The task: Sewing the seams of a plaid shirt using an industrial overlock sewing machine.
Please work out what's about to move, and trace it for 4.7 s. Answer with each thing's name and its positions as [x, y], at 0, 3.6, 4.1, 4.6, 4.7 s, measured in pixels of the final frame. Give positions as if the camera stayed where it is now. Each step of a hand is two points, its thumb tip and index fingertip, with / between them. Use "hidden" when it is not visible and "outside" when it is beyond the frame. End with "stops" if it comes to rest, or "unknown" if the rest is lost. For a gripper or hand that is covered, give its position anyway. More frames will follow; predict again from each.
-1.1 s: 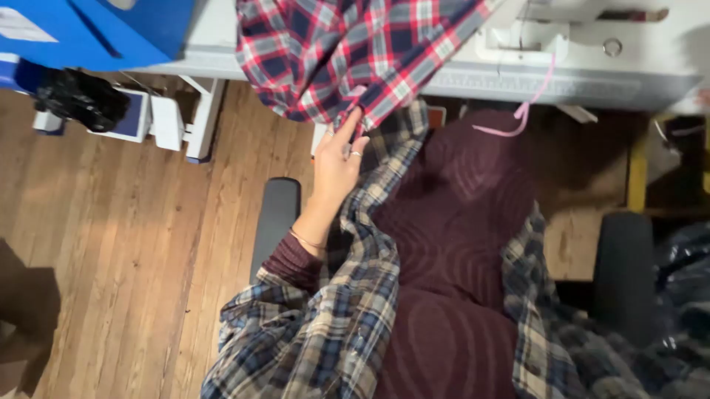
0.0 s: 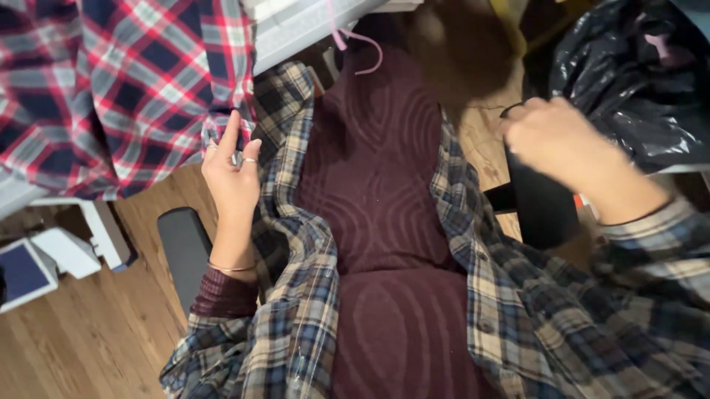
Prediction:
red and navy plaid shirt: [122, 89] [112, 104] [109, 105] [124, 116] [123, 116]
left hand: [257, 144]/[234, 114] [185, 165]/[165, 156] [186, 165]/[163, 155] [178, 171]/[164, 167] [176, 172]/[162, 169]

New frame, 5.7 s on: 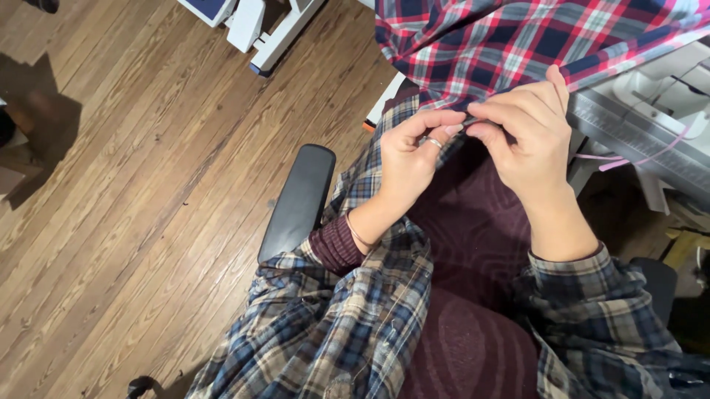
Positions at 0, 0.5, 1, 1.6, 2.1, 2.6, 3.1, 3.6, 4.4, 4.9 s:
red and navy plaid shirt: [513, 47] [511, 49] [525, 55] [559, 86] [562, 39] [568, 24] [565, 34] [565, 49] [551, 48] [545, 49]
left hand: [454, 127]/[459, 114] [456, 129]/[458, 111] [414, 109]/[415, 101] [528, 93]/[544, 84] [695, 96]/[706, 81] [620, 168]/[618, 163] [616, 172]/[615, 175] [611, 208]/[609, 219] [627, 216]/[629, 217] [626, 208]/[623, 212]
right hand: [467, 123]/[477, 113] [467, 121]/[478, 110] [496, 137]/[504, 138] [561, 242]/[558, 237] [543, 244]/[545, 245] [551, 247]/[552, 246] [553, 248]/[554, 248] [569, 255]/[577, 249] [586, 239]/[597, 244] [587, 239]/[596, 243]

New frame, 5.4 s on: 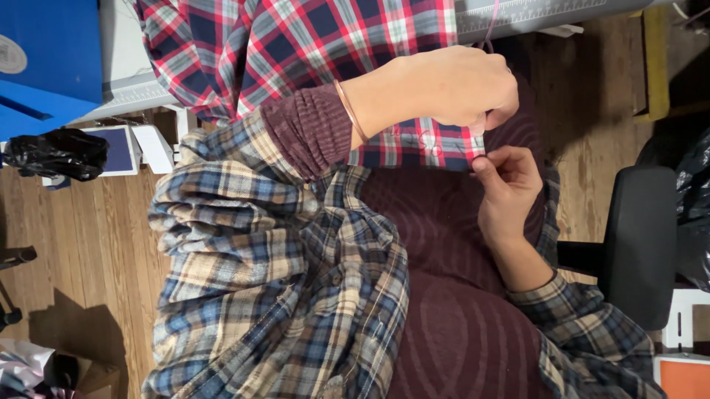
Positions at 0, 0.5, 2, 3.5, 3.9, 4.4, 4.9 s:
red and navy plaid shirt: [305, 50] [302, 51] [288, 70] outside outside outside outside
right hand: [478, 158]/[493, 156] [477, 156]/[490, 154] [442, 206]/[438, 206] [420, 164]/[419, 153] [417, 163]/[418, 149] [416, 160]/[417, 147] [422, 149]/[423, 134]

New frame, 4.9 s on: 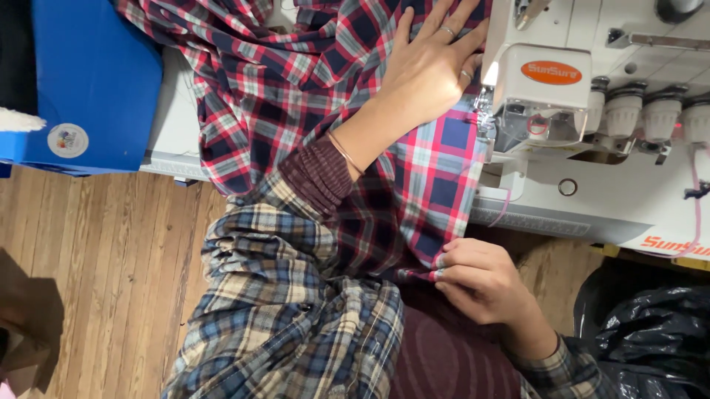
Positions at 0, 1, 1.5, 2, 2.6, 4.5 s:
red and navy plaid shirt: [327, 105] [346, 78] [357, 73] [344, 61] [324, 94] [296, 90]
left hand: [472, 60]/[488, 19] [504, 28]/outside unknown
right hand: [438, 286]/[441, 276] [458, 249]/[466, 241] [472, 231]/[480, 225] [488, 209]/[495, 200] [489, 189]/[491, 176] [447, 184]/[450, 180]

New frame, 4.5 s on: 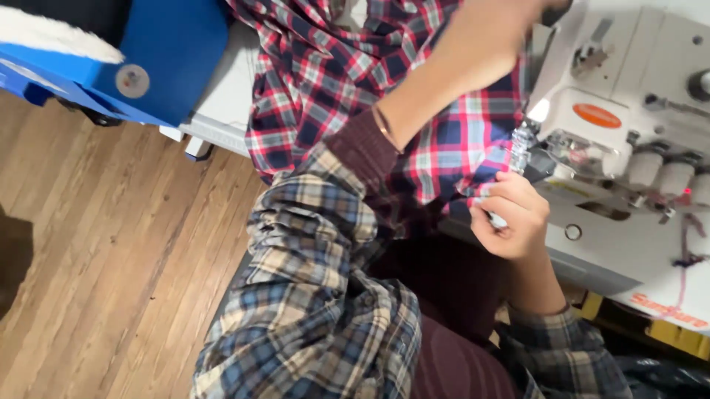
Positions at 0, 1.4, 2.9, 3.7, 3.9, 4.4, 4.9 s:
red and navy plaid shirt: [366, 89] [400, 109] [402, 112] [404, 103] stops
left hand: [534, 11]/[542, 3] [501, 119]/[505, 117] [506, 123]/[508, 115] [475, 118]/[490, 108] [485, 119]/[505, 114] [486, 123]/[498, 125] [485, 115]/[500, 116]
right hand: [477, 208]/[482, 205] [496, 206]/[506, 200] [500, 206]/[508, 201] [496, 203]/[503, 197] [500, 203]/[507, 197] [502, 201]/[509, 195] [500, 196]/[507, 193]

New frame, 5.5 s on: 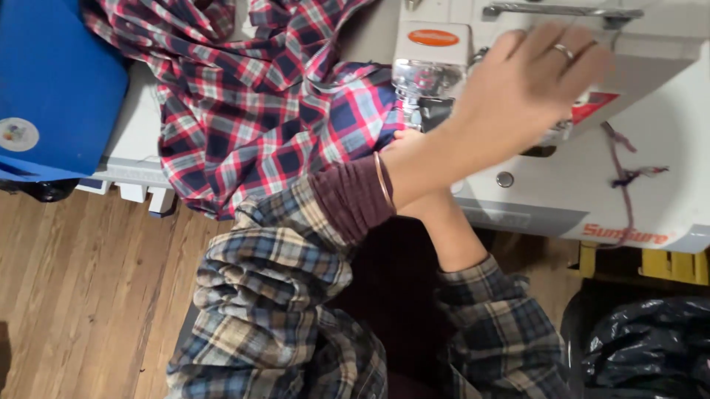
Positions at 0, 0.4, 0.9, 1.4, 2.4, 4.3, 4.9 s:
red and navy plaid shirt: [266, 105] [269, 98] [258, 102] [252, 114] [272, 95] [289, 65] [287, 76]
left hand: [568, 77]/[595, 50] [563, 95]/[587, 81] [553, 132]/[579, 111] [386, 79]/[394, 63] [413, 69]/[424, 30] unknown
right hand: [368, 189]/[380, 172] [368, 189]/[380, 175] [371, 184]/[375, 171] [404, 207]/[407, 204] [398, 246]/[407, 240] [416, 183]/[421, 178] [437, 182]/[438, 173]

